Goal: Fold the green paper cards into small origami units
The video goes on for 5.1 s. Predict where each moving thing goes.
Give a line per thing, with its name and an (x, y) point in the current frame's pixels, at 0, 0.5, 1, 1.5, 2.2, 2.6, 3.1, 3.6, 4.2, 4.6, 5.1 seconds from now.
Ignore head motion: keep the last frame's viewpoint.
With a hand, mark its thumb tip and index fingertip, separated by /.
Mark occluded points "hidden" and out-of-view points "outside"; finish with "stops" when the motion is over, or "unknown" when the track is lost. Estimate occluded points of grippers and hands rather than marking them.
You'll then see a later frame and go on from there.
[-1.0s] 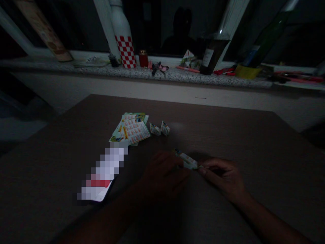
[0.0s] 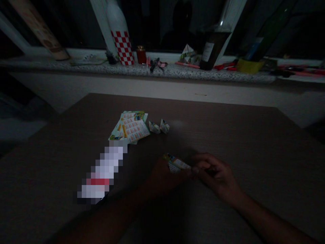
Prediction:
folded green printed paper card: (176, 164) (174, 162) (178, 168) (180, 168) (178, 168) (184, 165) (185, 164) (190, 176) (186, 187) (176, 190) (171, 189)
left hand: (190, 171)/(182, 171) (190, 168)/(184, 175) (192, 176)/(184, 182) (194, 178)/(183, 184) (194, 175)/(184, 185) (187, 162)/(184, 173) (186, 161)/(183, 168) (192, 172)/(188, 179) (189, 175)/(186, 185) (185, 178)/(185, 182) (186, 179)/(185, 188)
right hand: (194, 168)/(191, 162) (195, 169)/(193, 170) (196, 176)/(200, 186) (193, 180)/(196, 190) (194, 182)/(202, 199) (195, 174)/(203, 194) (195, 172)/(202, 193) (192, 173)/(202, 188) (194, 173)/(191, 173) (191, 180)/(187, 175) (194, 186)/(187, 181)

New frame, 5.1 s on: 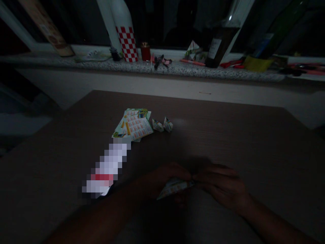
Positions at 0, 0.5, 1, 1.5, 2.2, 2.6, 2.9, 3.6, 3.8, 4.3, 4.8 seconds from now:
folded green printed paper card: (175, 187) (175, 191) (181, 193) (181, 186) (188, 161) (191, 152) (190, 150) (189, 156) (189, 158) (190, 160) (188, 158)
left hand: (191, 177)/(189, 187) (195, 178)/(191, 188) (194, 179)/(190, 188) (191, 174)/(190, 178) (186, 161)/(186, 159) (180, 156)/(179, 151) (180, 155)/(178, 151) (182, 157)/(182, 156) (182, 161)/(182, 161) (190, 169)/(188, 167) (193, 174)/(191, 171)
right hand: (198, 185)/(191, 180) (199, 185)/(195, 187) (199, 176)/(206, 189) (196, 175)/(202, 190) (196, 167)/(196, 172) (201, 159)/(200, 161) (200, 159)/(197, 158) (201, 162)/(195, 161) (201, 162)/(196, 162) (198, 163)/(194, 166) (194, 168)/(193, 178)

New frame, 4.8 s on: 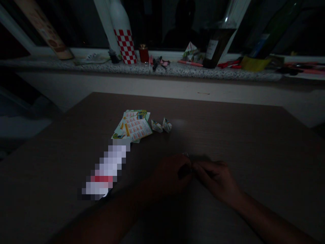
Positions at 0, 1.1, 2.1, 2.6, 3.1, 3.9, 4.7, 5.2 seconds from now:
folded green printed paper card: (187, 158) (190, 165) (189, 169) (189, 172) (189, 171) (191, 182) (193, 173) (191, 176)
left hand: (192, 174)/(190, 171) (191, 165)/(191, 172) (188, 161)/(180, 173) (186, 161)/(181, 172) (185, 161)/(179, 172) (191, 174)/(178, 184) (189, 166)/(189, 167) (193, 170)/(191, 171)
right hand: (193, 168)/(192, 178) (196, 167)/(193, 168) (196, 168)/(195, 175) (195, 171)/(195, 178) (196, 167)/(193, 170) (195, 173)/(190, 172) (197, 168)/(193, 168) (195, 171)/(191, 172)

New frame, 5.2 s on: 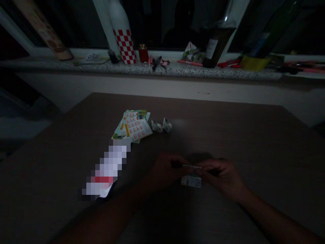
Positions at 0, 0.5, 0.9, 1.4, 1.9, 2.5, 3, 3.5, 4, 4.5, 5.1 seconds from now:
folded green printed paper card: (191, 176) (191, 179) (192, 179) (194, 183) (191, 175) (194, 171) (196, 170) (195, 169) hidden hidden (200, 169)
left hand: (194, 170)/(191, 171) (194, 172)/(190, 172) (194, 173)/(192, 174) (195, 174)/(193, 175) (192, 168)/(189, 169) (192, 174)/(193, 168) (185, 165)/(185, 166) (190, 171)/(190, 165) (193, 177)/(194, 176) (194, 177)/(195, 178) (179, 164)/(180, 165)
right hand: (195, 171)/(191, 172) (195, 172)/(192, 174) (195, 172)/(195, 176) (197, 174)/(196, 178) (198, 168)/(196, 170) (203, 168)/(203, 171) (204, 164)/(204, 166) (202, 168)/(203, 170) (201, 178)/(197, 177) (203, 183)/(197, 183) (213, 172)/(211, 172)

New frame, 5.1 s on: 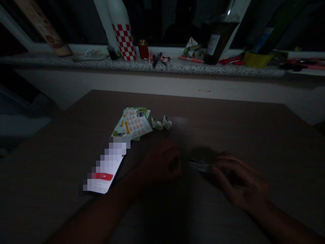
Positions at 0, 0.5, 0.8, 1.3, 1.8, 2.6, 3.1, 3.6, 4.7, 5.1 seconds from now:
folded green printed paper card: (200, 166) (197, 165) (195, 171) (197, 173) (200, 170) (205, 165) (198, 173) (198, 169) (194, 171) (195, 172)
left hand: (178, 161)/(180, 163) (191, 163)/(190, 165) (195, 173)/(193, 173) (195, 178)/(196, 178) (197, 182)/(196, 181) (193, 173)/(193, 166) (192, 166)/(194, 169) (190, 163)/(191, 167) (189, 168)/(187, 169) (189, 168)/(187, 170)
right hand: (213, 170)/(211, 169) (207, 166)/(206, 167) (201, 170)/(200, 171) (202, 175)/(199, 178) (202, 181)/(199, 184) (215, 160)/(215, 163) (201, 165)/(200, 166) (203, 163)/(201, 164) (198, 170)/(196, 172) (199, 171)/(196, 172)

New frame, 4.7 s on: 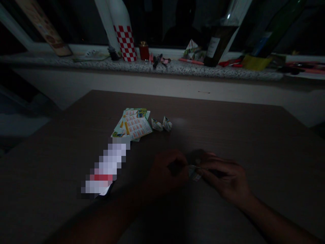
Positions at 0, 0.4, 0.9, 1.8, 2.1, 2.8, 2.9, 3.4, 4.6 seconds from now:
folded green printed paper card: (194, 172) (196, 173) (197, 172) (204, 160) (200, 162) (197, 161) (196, 160) (190, 170) (190, 163)
left hand: (189, 169)/(187, 170) (190, 169)/(187, 171) (189, 169)/(186, 170) (186, 168)/(184, 170) (190, 172)/(193, 162) (189, 164)/(188, 166) (189, 163)/(187, 167) (185, 161)/(184, 165) (183, 157)/(182, 164)
right hand: (199, 172)/(197, 173) (199, 172)/(196, 173) (202, 168)/(199, 169) (209, 159)/(208, 158) (205, 157)/(204, 152) (201, 162)/(198, 165) (201, 161)/(198, 164) (198, 170)/(194, 173) (203, 168)/(197, 154)

